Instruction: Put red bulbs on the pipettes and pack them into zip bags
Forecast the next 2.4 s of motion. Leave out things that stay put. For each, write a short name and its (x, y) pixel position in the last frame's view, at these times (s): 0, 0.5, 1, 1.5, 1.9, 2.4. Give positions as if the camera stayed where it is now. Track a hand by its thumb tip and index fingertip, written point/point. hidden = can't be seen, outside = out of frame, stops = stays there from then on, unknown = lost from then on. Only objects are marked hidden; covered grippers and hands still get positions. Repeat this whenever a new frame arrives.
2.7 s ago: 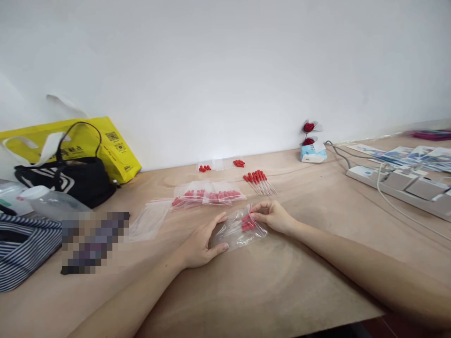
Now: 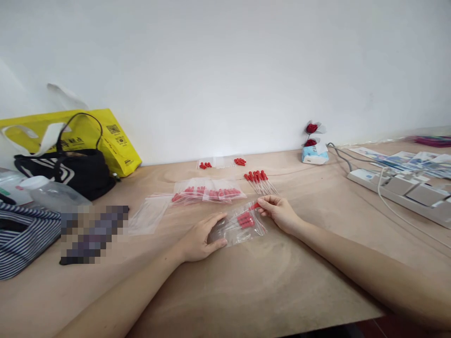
pipette with red bulb: (249, 209) (241, 215) stops
left hand: (225, 240)/(227, 215) (225, 240)/(228, 216) (226, 241)/(229, 216) (225, 241)/(236, 228) (225, 242)/(236, 225) (226, 241)/(235, 222)
right hand: (258, 201)/(260, 203) (252, 219)/(247, 198) (248, 211)/(253, 205) (262, 179)/(264, 176) (255, 176)/(259, 169) (269, 195)/(272, 183)

